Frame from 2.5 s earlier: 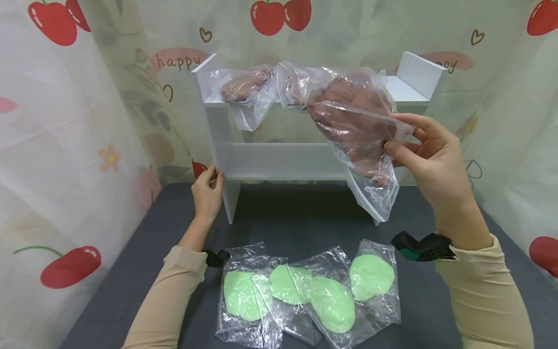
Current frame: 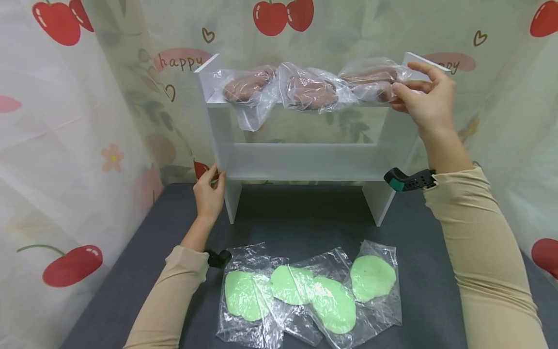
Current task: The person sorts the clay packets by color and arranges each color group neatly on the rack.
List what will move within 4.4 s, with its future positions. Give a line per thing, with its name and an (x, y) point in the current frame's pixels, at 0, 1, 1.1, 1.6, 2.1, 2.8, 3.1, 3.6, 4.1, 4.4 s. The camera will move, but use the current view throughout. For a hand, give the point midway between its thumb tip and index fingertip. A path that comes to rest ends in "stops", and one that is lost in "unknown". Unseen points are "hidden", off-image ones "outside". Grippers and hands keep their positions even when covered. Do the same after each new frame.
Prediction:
right hand: (392, 79) (402, 103) (398, 114) (369, 177) (364, 214) (371, 240) (369, 246) (366, 249) (365, 255) (365, 250)

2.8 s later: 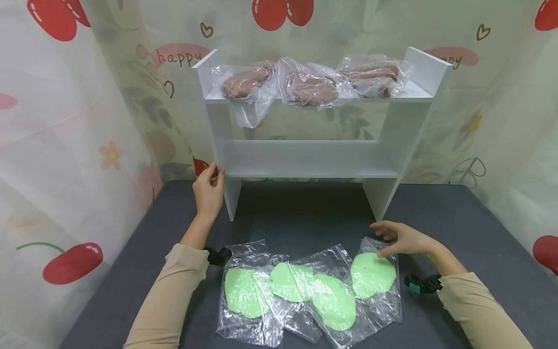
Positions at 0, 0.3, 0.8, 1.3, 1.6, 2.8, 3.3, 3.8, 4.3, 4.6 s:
green clay packet: (372, 275) (372, 275) (371, 275) (367, 275) (364, 270) (334, 236) (322, 223) (309, 208) (299, 192) (294, 184)
right hand: (371, 237) (369, 243) (366, 246) (365, 252) (365, 248) (354, 220) (345, 210) (335, 197) (325, 185) (320, 180)

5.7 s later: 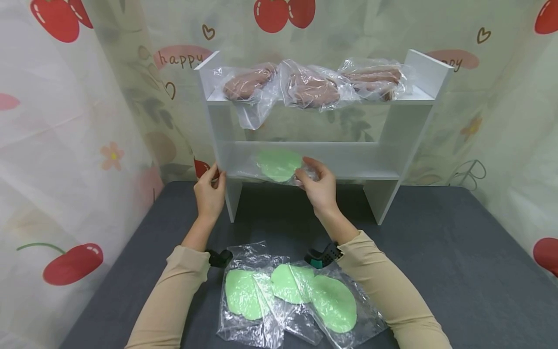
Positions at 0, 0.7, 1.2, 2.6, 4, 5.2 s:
green clay packet: (279, 165) (271, 160) (262, 161) (257, 157) stops
right hand: (299, 165) (283, 164) (271, 172) (273, 202) (323, 264) (322, 279)

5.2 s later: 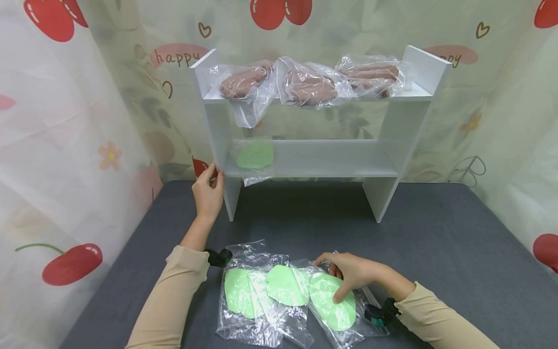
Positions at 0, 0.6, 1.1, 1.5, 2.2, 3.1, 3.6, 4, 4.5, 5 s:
green clay packet: (332, 302) (326, 285) (321, 262) (317, 249) (312, 230) (307, 184) (301, 168) (299, 160) (297, 155) (291, 153)
right hand: (321, 277) (319, 259) (319, 247) (321, 241) (319, 230) (319, 187) (316, 168) (313, 161) (310, 156) (301, 155)

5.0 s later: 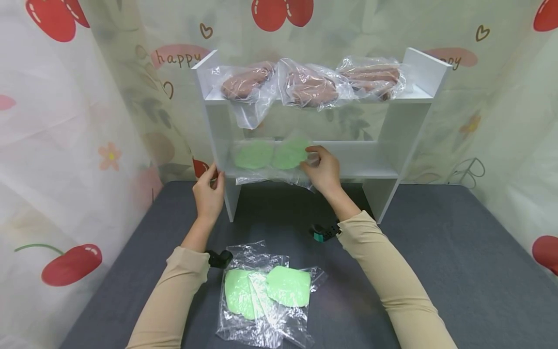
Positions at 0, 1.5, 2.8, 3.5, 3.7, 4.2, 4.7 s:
right hand: (302, 156) (320, 175) (293, 266) (291, 275) (291, 275) (295, 269) (299, 270)

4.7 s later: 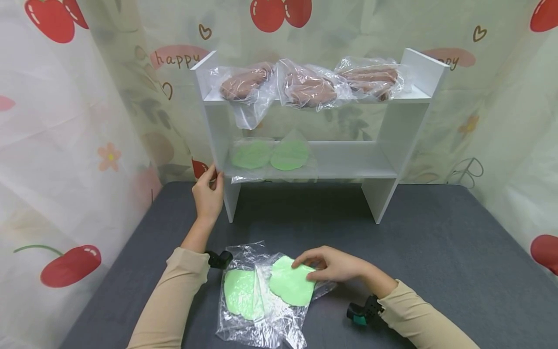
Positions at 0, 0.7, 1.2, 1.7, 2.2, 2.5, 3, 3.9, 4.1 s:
green clay packet: (292, 281) (295, 262) (301, 249) (306, 233) (316, 207) (324, 191) (335, 165) (343, 149) (340, 152)
right hand: (298, 270) (304, 254) (310, 241) (317, 227) (329, 204) (336, 190) (347, 168) (347, 154) (345, 155)

